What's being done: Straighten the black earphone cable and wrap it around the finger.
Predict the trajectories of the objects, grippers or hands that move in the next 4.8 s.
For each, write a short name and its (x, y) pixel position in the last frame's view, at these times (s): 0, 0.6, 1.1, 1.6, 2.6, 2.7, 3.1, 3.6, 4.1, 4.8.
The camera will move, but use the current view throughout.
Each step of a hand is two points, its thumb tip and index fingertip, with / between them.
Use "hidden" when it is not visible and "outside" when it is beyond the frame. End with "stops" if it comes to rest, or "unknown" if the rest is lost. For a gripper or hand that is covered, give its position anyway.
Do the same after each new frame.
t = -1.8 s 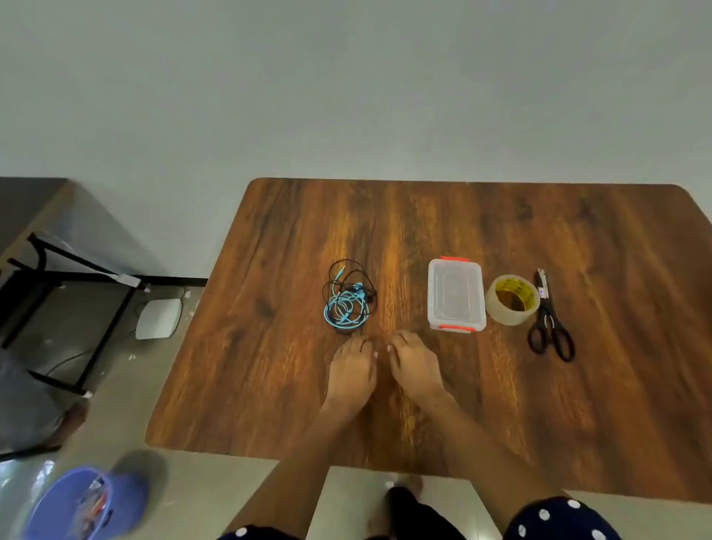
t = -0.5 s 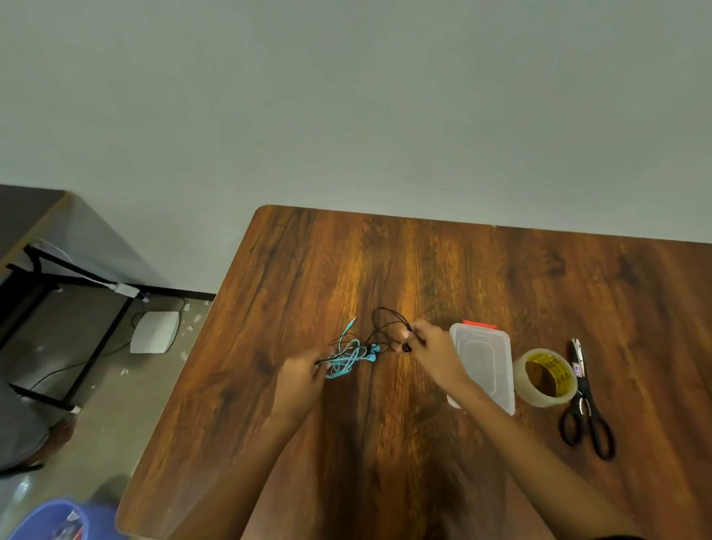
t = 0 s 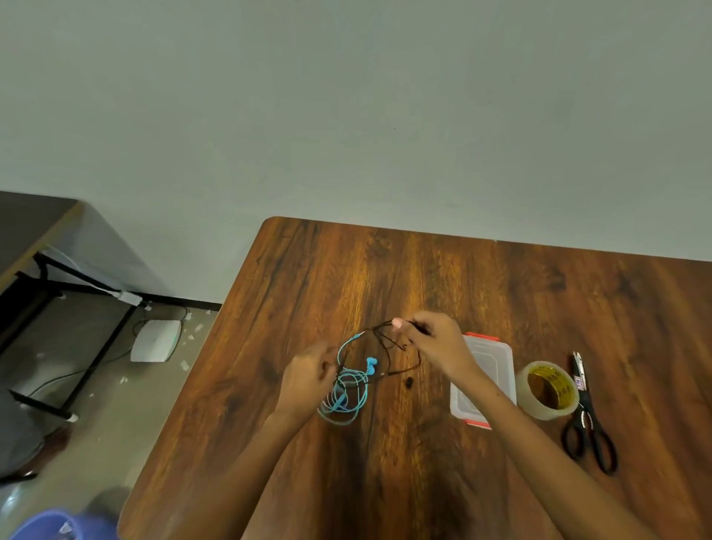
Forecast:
black wired earphones: (392, 345) (397, 308) (391, 313) (403, 341) (390, 387) (387, 393) (395, 415) (407, 442) (408, 443) (391, 456)
light blue wired earphones: (347, 391) (338, 394) (338, 394) (337, 384) (332, 350) (332, 357) stops
left hand: (332, 362)/(337, 344) (360, 321)/(354, 300) (371, 309)/(377, 286) (353, 423)/(372, 399) (349, 380)/(355, 375) (347, 389)/(354, 384) (339, 405)/(347, 399) (355, 419)/(357, 416) (366, 427)/(361, 426) (346, 413)/(347, 395)
right hand: (395, 320)/(397, 336) (412, 304)/(414, 295) (390, 308)/(392, 321) (403, 340)/(404, 351) (382, 390)/(395, 401) (380, 407)/(385, 399) (413, 425)/(394, 416) (413, 407)/(396, 403) (410, 413)/(395, 410) (349, 407)/(349, 401)

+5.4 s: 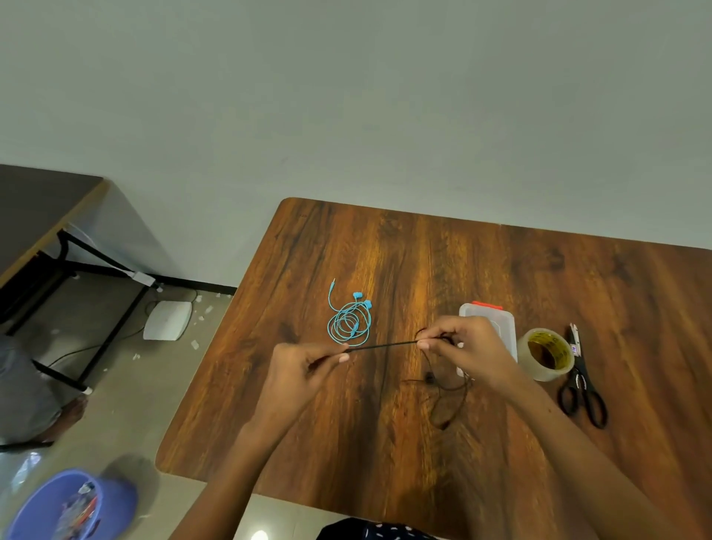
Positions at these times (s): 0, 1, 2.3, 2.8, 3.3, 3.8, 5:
black wired earphones: (428, 367) (412, 383) (421, 382) (423, 374) (412, 378) (416, 365) (417, 373)
left hand: (345, 357)/(345, 343) (376, 356)/(379, 344) (370, 361)/(378, 351) (336, 356)/(338, 331) (392, 361)/(397, 343) (361, 356)/(367, 346) (363, 356)/(369, 347)
right hand: (418, 342)/(416, 341) (380, 351)/(377, 350) (403, 361)/(397, 357) (427, 350)/(424, 349) (399, 357)/(392, 354) (431, 358)/(429, 355) (436, 361)/(433, 360)

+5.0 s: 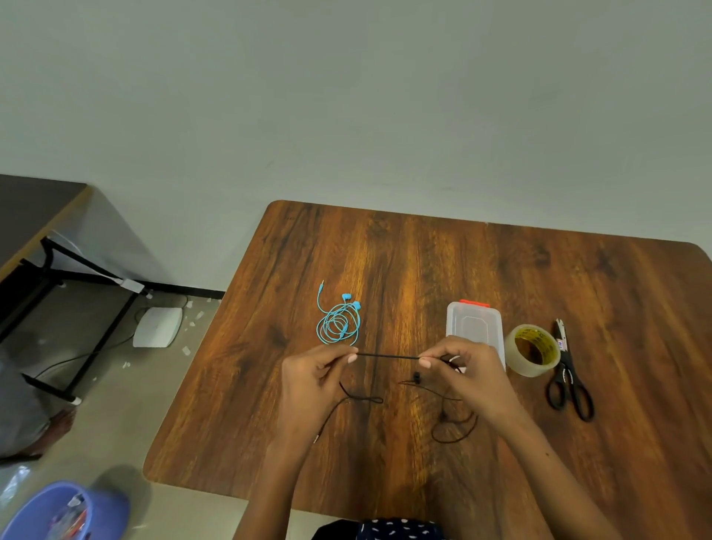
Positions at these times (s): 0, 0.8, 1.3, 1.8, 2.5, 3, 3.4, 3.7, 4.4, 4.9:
left hand: (349, 358)/(354, 349) (383, 365)/(390, 346) (349, 361)/(359, 349) (357, 370)/(363, 335) (351, 357)/(358, 341) (346, 360)/(352, 344) (377, 361)/(368, 323) (386, 361)/(397, 339) (352, 356)/(354, 334) (386, 362)/(397, 346)
right hand: (421, 361)/(419, 360) (386, 359)/(381, 359) (424, 363)/(421, 362) (420, 355)/(418, 354) (429, 362)/(426, 359) (421, 358)/(418, 357) (412, 354)/(408, 352) (398, 357)/(390, 355) (433, 356)/(431, 355) (405, 363)/(398, 358)

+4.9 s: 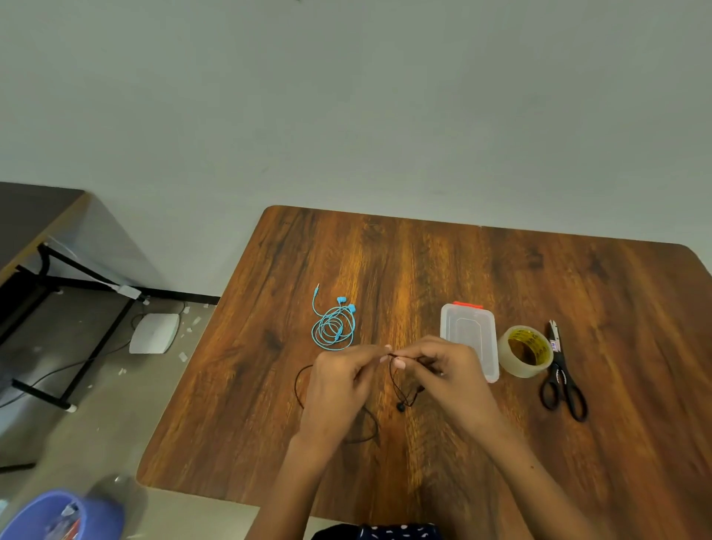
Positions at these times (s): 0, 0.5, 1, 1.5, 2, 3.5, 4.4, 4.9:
black wired earphones: (392, 382) (371, 383) (385, 388) (383, 383) (375, 387) (388, 389) (370, 390) (368, 386)
left hand: (378, 360)/(389, 344) (340, 355)/(349, 340) (395, 367)/(398, 343) (363, 358)/(374, 343) (341, 353)/(351, 336) (374, 357)/(393, 346) (351, 351)/(357, 325) (358, 350)/(364, 340)
right hand: (396, 360)/(390, 356) (431, 361)/(426, 361) (400, 360)/(396, 357) (411, 371)/(409, 359) (421, 355)/(419, 355) (396, 364)/(390, 363) (409, 358)/(407, 361) (415, 360)/(412, 357)

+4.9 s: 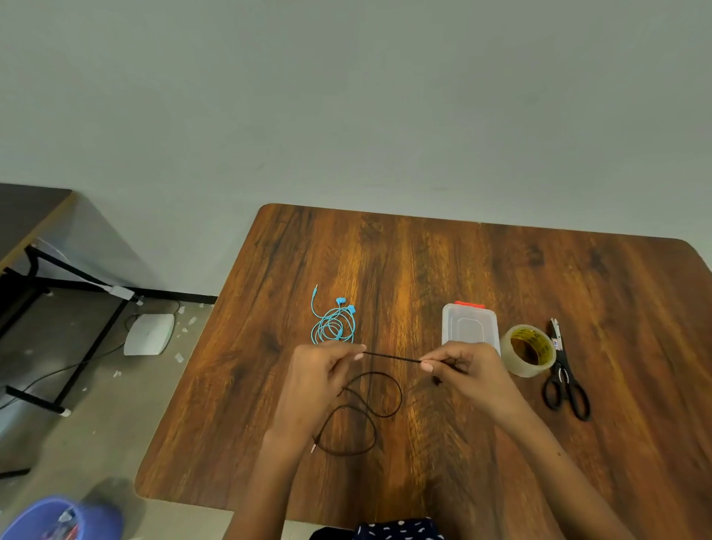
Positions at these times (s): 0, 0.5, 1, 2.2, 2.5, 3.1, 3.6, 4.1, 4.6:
black wired earphones: (373, 394) (373, 395) (384, 397) (355, 412) (351, 433) (358, 439) (353, 420) (357, 416) (361, 417)
left hand: (361, 357)/(367, 346) (353, 362)/(358, 339) (386, 369)/(390, 360) (342, 377)/(343, 368) (318, 420)/(316, 420) (323, 421)/(321, 422) (346, 376)/(343, 381) (350, 362)/(355, 358) (360, 380)/(376, 345)
right hand: (420, 366)/(417, 363) (416, 367)/(417, 367) (403, 371)/(401, 369) (417, 380)/(413, 375) (405, 392)/(400, 379) (393, 402)/(385, 392) (369, 369)/(355, 340) (367, 342)/(360, 337) (372, 356)/(359, 342)

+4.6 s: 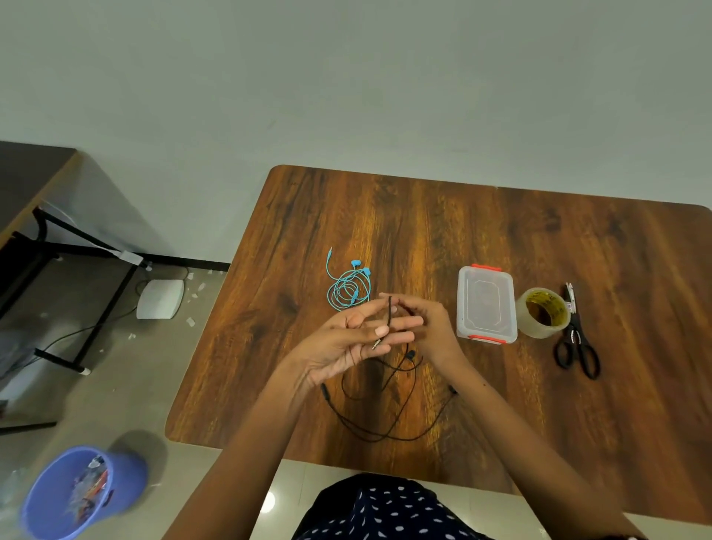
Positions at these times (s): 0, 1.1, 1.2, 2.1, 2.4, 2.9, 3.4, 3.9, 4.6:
black wired earphones: (385, 367) (395, 385) (395, 386) (404, 382) (401, 376) (393, 368) (406, 374) (422, 384) (401, 364)
left hand: (388, 330)/(401, 299) (388, 358)/(380, 317) (391, 364)/(384, 321) (409, 411)/(439, 356) (409, 389)/(432, 334) (401, 352)/(396, 309) (412, 395)/(420, 340) (434, 407)/(453, 341) (408, 356)/(396, 301)
right hand: (393, 311)/(381, 298) (392, 379)/(386, 375) (393, 381)/(388, 378) (412, 338)/(409, 333) (409, 345)/(401, 348) (394, 372)/(389, 382) (417, 360)/(409, 358) (425, 330)/(421, 330) (409, 366)/(404, 369)

